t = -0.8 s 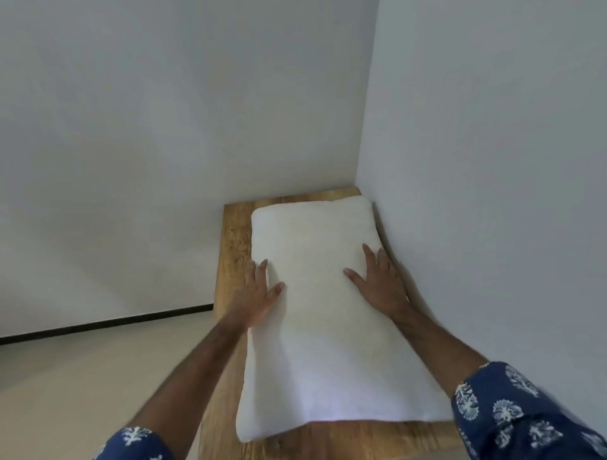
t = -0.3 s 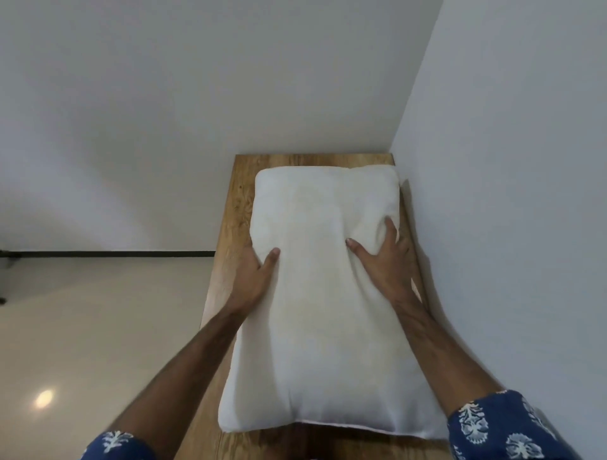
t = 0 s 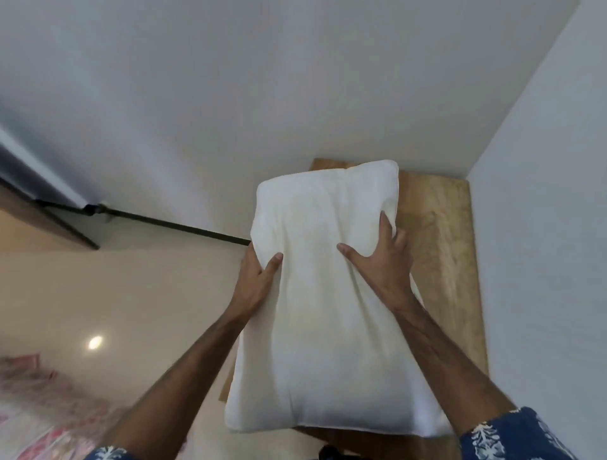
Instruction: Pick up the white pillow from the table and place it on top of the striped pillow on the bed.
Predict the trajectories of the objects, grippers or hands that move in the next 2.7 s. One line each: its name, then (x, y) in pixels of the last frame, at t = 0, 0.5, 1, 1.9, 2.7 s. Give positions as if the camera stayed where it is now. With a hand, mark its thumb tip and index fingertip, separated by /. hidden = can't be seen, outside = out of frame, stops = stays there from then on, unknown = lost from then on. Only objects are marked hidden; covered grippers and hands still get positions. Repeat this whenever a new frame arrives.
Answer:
white pillow: (329, 294) outside hidden hidden hidden
left hand: (277, 252)/(260, 235) outside unknown
right hand: (337, 244)/(381, 215) outside unknown

